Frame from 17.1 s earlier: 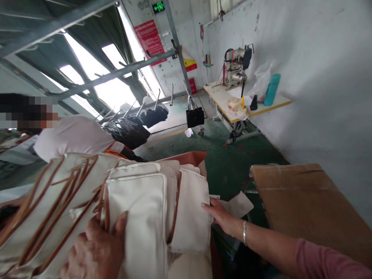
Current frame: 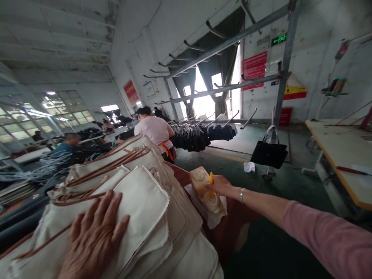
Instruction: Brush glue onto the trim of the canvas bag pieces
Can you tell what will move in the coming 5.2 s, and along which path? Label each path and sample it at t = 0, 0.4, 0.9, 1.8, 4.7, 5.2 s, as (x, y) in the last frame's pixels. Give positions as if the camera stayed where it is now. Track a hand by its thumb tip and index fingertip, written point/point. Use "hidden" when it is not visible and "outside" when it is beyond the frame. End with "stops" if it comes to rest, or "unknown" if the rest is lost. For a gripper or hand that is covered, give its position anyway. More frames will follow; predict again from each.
yellow glue brush: (212, 181) (222, 195) (226, 191) hidden (246, 182) (210, 269)
cream canvas bag piece with brown trim: (120, 218) (120, 218) (127, 223) (146, 255) hidden outside
left hand: (121, 220)/(118, 198) (122, 220)/(119, 198) (127, 189)/(119, 184) (137, 222)/(142, 221) unknown
right hand: (207, 184)/(210, 184) (215, 197)/(219, 199) (227, 187)/(228, 195) unknown

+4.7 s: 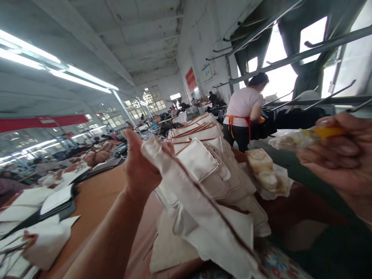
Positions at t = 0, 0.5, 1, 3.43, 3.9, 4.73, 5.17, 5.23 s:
yellow glue brush: (317, 135) (263, 183) (227, 198) hidden (243, 170) (239, 153) (253, 155) (251, 163)
cream canvas bag piece with brown trim: (195, 209) (192, 253) (198, 248) (110, 263) hidden hidden hidden hidden
cream canvas bag piece with brown trim: (195, 161) (195, 161) (195, 161) (195, 161) (169, 163) (216, 179) (232, 192) (234, 194)
left hand: (126, 136)/(164, 169) (180, 232)/(180, 227) (179, 222)/(182, 227) (105, 243)/(102, 249) (176, 161)/(180, 159) (211, 180)/(208, 187) (222, 189)/(224, 190) (223, 190)/(225, 191)
right hand: (332, 121)/(329, 131) (262, 170)/(265, 180) (228, 187)/(232, 195) unknown

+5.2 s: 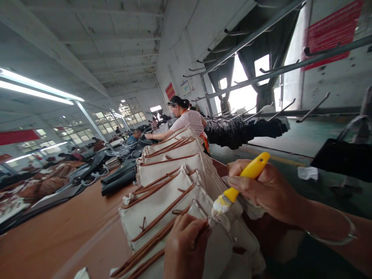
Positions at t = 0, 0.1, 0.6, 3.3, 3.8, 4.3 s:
yellow glue brush: (239, 184) (238, 195) (252, 212) (295, 188) (268, 175) (216, 211)
cream canvas bag piece with brown trim: hidden hidden hidden (153, 238) (132, 245) outside
right hand: (224, 183)/(232, 194) (225, 187)/(233, 199) (245, 210)/(254, 222) (303, 184)/(300, 184) (271, 164)/(266, 169) (210, 200)/(213, 210)

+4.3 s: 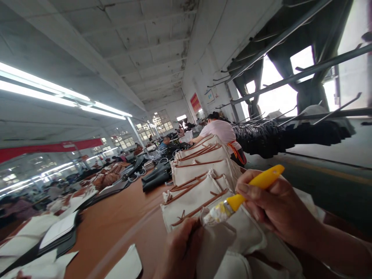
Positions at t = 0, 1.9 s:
cream canvas bag piece with brown trim: (210, 246) outside
left hand: (204, 228)/(208, 228) outside

